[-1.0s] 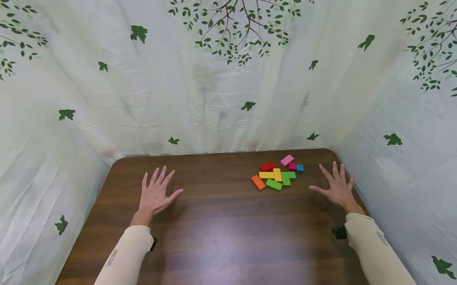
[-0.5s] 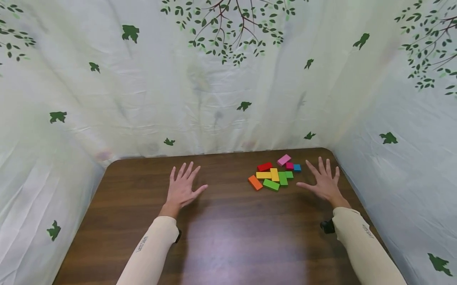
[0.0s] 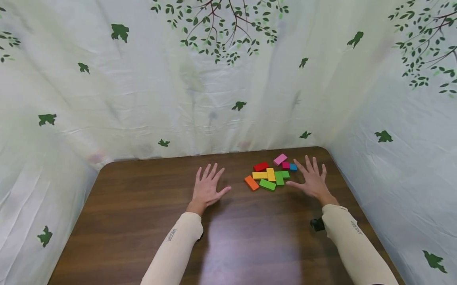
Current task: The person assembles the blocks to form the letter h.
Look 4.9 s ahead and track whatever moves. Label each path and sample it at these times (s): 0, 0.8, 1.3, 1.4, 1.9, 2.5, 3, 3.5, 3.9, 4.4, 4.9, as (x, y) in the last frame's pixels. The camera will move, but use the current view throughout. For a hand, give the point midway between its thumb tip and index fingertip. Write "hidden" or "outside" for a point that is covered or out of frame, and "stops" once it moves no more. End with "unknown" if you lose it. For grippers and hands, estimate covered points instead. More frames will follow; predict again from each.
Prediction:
orange block: (251, 183) (251, 183) (251, 183) (253, 183) (253, 183) (239, 185) (223, 192) (205, 203) (195, 211) (187, 220) (185, 223)
right hand: (284, 171) (274, 174) (268, 175) (267, 175) (264, 176) (262, 178) (260, 180) (257, 184) stops

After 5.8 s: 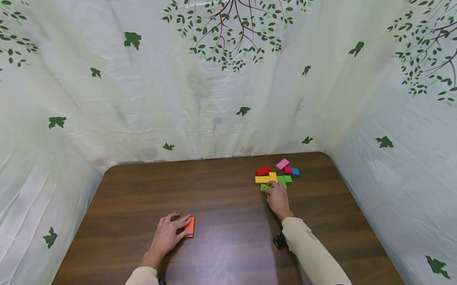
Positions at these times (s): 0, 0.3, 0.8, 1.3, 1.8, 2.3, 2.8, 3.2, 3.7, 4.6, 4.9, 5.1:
green block: (268, 188) (264, 189) (258, 188) (249, 188) (246, 187) (240, 186) (234, 187) (224, 189) (215, 191) (199, 201) (197, 203) (196, 204)
right hand: (257, 189) (251, 190) (245, 191) (237, 192) (234, 192) (229, 191) (224, 191) (216, 194) (206, 197) (191, 205) (190, 206) (188, 207)

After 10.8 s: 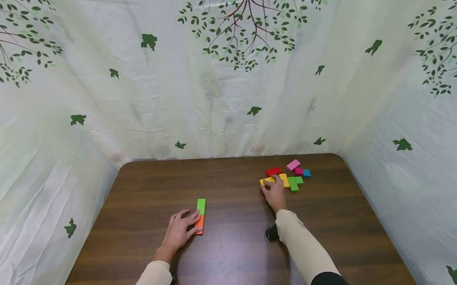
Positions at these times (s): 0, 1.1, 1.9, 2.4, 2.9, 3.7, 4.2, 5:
yellow block: (267, 181) (247, 181) (227, 182) (214, 186) (206, 189) (202, 192) stops
right hand: (256, 182) (238, 184) (219, 186) (207, 190) (199, 192) stops

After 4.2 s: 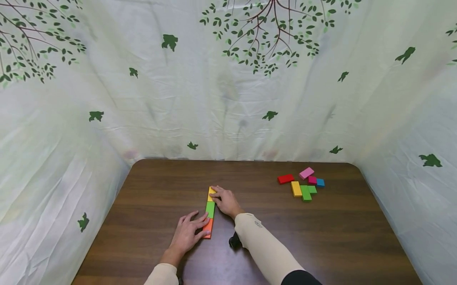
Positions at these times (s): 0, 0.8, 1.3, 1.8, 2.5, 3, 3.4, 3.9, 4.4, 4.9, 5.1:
yellow block: (296, 188) (296, 188) (296, 188) (297, 188) (297, 189) (294, 190) (288, 191) (283, 191) (275, 191) (268, 189) (264, 188)
right hand: (204, 196) (206, 194) (239, 188) (276, 183) (287, 189) (283, 191) (278, 193) (272, 194) (265, 193) (259, 193) (255, 192)

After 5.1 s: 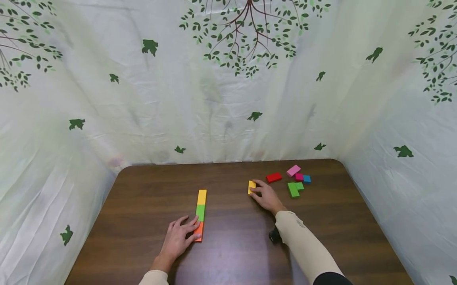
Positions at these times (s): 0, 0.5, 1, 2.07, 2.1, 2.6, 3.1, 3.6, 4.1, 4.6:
yellow block: (252, 188) (242, 186) (232, 185) (214, 182) (214, 182) (208, 183) (205, 182) (202, 183) stops
right hand: (243, 192) (235, 190) (223, 190) (208, 187) (207, 187) (201, 187) (197, 187) (194, 190) stops

